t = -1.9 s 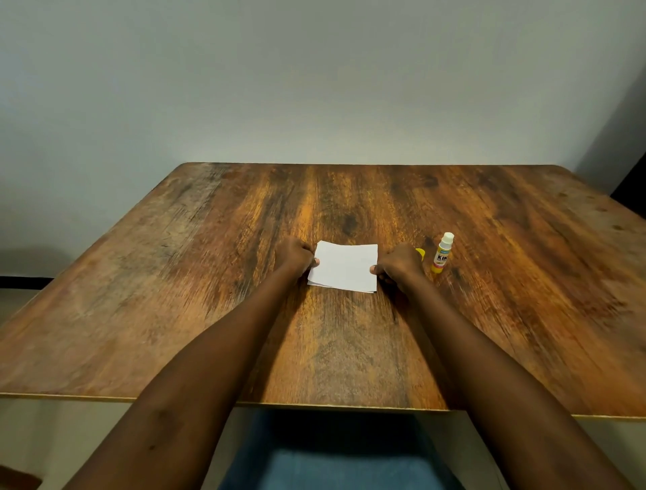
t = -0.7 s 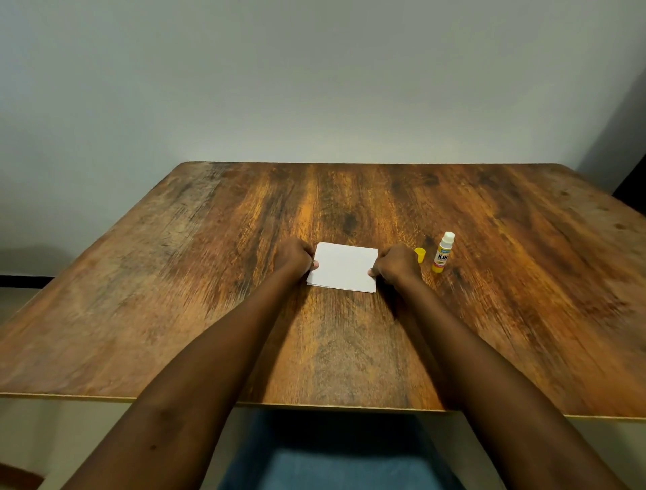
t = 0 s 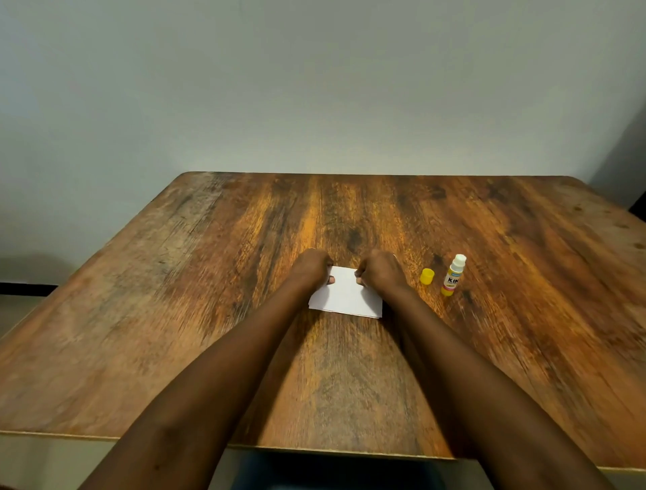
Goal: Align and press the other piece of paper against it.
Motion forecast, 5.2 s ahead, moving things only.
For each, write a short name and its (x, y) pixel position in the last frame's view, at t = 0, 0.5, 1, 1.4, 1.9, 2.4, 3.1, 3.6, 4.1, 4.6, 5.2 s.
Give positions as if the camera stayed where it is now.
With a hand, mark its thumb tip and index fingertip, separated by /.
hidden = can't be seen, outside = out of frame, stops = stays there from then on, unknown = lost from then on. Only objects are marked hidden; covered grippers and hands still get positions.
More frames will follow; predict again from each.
stacked white paper pieces: (346, 293) (346, 293) (346, 292) (352, 294) (351, 299) (351, 296) (346, 297) (338, 296) (334, 298) stops
left hand: (332, 275)/(328, 259) (331, 275)/(327, 260) (330, 271)/(326, 261) (323, 262)/(325, 264) (334, 256)/(334, 260) (324, 261)/(329, 267) (331, 260)/(331, 263) (343, 262)/(337, 266) (329, 264)/(332, 262) (329, 259)/(332, 259) (338, 253)/(339, 260)
right hand: (361, 276)/(361, 272) (349, 278)/(353, 270) (351, 273)/(348, 267) (352, 269)/(348, 267) (339, 263)/(339, 267) (346, 263)/(345, 264) (352, 267)/(354, 269) (348, 264)/(355, 267) (355, 270)/(356, 270) (354, 264)/(356, 267) (349, 262)/(350, 265)

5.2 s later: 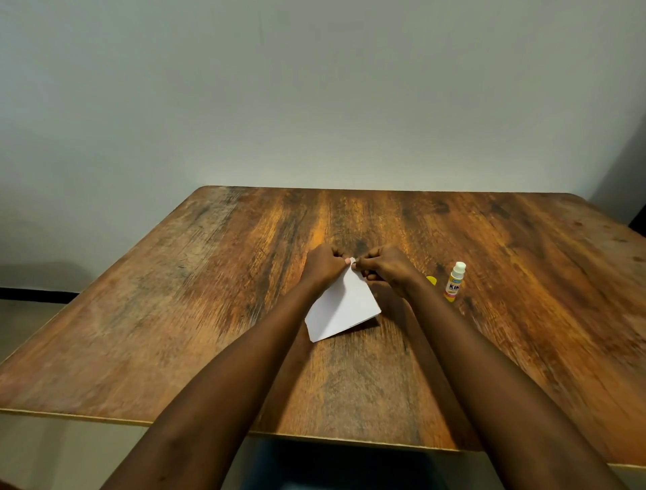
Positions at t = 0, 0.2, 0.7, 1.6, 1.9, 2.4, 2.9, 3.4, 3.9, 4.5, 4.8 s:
stacked white paper pieces: (340, 301) (340, 299) (338, 297) (329, 295) (330, 299) (330, 296) (332, 293) (326, 288) (324, 287) (331, 288) (327, 284)
left hand: (345, 259)/(346, 266) (340, 255)/(344, 262) (345, 257)/(343, 265) (321, 254)/(321, 256) (346, 258)/(348, 251) (337, 251)/(338, 261) (346, 247)/(342, 251) (326, 241)/(327, 244) (320, 246)/(319, 232) (339, 249)/(338, 253) (328, 245)/(328, 251)
right hand: (356, 268)/(357, 271) (354, 270)/(356, 273) (355, 273)/(355, 276) (364, 275)/(363, 279) (362, 274)/(361, 276) (355, 270)/(356, 274) (352, 265)/(355, 269) (353, 278)/(354, 286) (357, 282)/(357, 286) (360, 268)/(358, 273) (355, 268)/(354, 274)

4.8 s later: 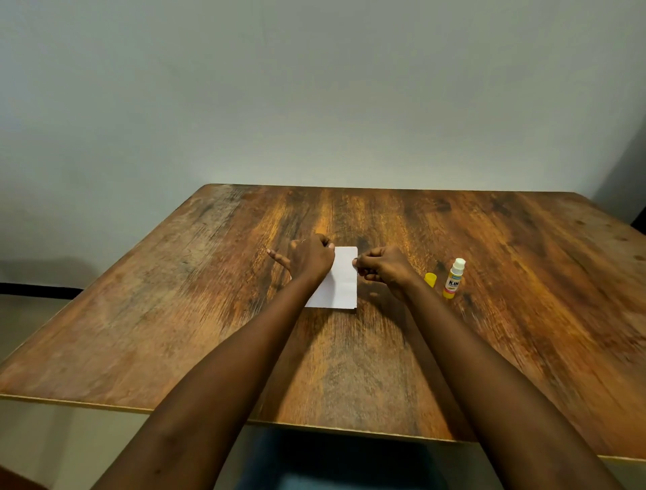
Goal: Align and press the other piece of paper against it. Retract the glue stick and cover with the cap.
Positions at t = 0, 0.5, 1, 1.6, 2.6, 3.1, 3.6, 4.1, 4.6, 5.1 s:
glue stick: (454, 279) (454, 279) (454, 279) (454, 279) (454, 279) (454, 279) (435, 257) (370, 238) (352, 237) (360, 237)
left hand: (330, 241)/(329, 247) (344, 238)/(343, 239) (327, 228)/(331, 237) (307, 232)/(301, 233) (317, 265)/(305, 255) (355, 270)/(351, 257) (364, 255)/(363, 249) (361, 236)/(372, 232) (351, 236)/(362, 230) (358, 235)/(363, 235)
right hand: (355, 264)/(355, 270) (356, 261)/(353, 264) (355, 274)/(355, 280) (345, 272)/(343, 272) (371, 281)/(367, 284) (445, 288)/(470, 291) (424, 265)/(432, 260) (360, 252)/(361, 246) (354, 255)/(346, 259) (341, 259)/(362, 266)

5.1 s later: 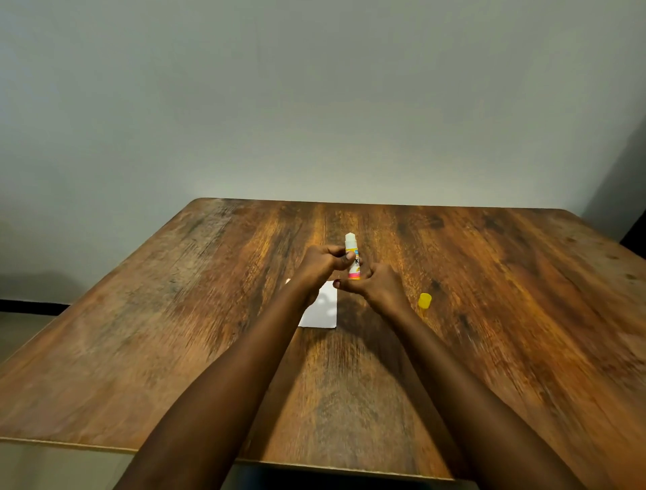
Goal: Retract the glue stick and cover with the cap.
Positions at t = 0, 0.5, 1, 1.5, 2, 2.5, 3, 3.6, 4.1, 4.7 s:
left hand: (352, 255)/(357, 255) (343, 252)/(348, 250) (339, 249)/(340, 247) (339, 254)/(344, 252) (341, 252)/(339, 247) (345, 253)/(341, 246) (342, 254)/(339, 248) (342, 250)/(341, 245) stops
right hand: (334, 280)/(355, 288) (337, 279)/(342, 282) (345, 272)/(338, 278) (341, 276)/(334, 281) (336, 276)/(333, 281) (332, 276)/(348, 277) (335, 279)/(342, 279) (339, 279)/(345, 279) (343, 273)/(337, 276) (343, 273)/(340, 278)

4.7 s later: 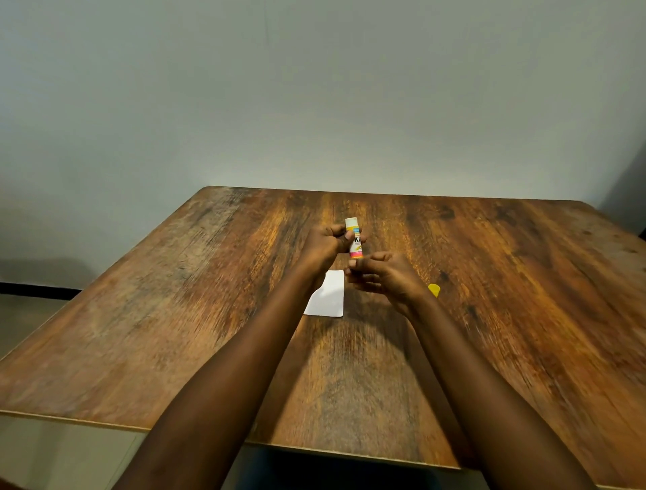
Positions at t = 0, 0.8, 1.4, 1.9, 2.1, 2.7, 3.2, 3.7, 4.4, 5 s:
glue stick: (354, 240) (358, 240) (359, 244) (365, 247) (362, 247) (356, 254) (369, 263) (367, 263) (376, 257) (392, 275)
yellow glue cap: (434, 290) (434, 290) (434, 290) (434, 290) (434, 290) (412, 263) (392, 240) (380, 247) (390, 240) (397, 258)
left hand: (349, 236)/(353, 232) (352, 236)/(354, 231) (353, 241)/(356, 235) (365, 245)/(362, 237) (361, 243)/(357, 236) (357, 243)/(362, 242) (369, 264)/(379, 264) (367, 257)/(373, 267) (369, 249)/(381, 259) (357, 306)/(336, 278)
right hand: (351, 263)/(348, 267) (349, 263)/(359, 262) (349, 267)/(352, 269) (348, 267)/(367, 270) (359, 272)/(365, 271) (431, 284)/(420, 294) (392, 245)/(389, 233) (384, 250)/(377, 239) (385, 249)/(385, 232) (395, 267)/(393, 244)

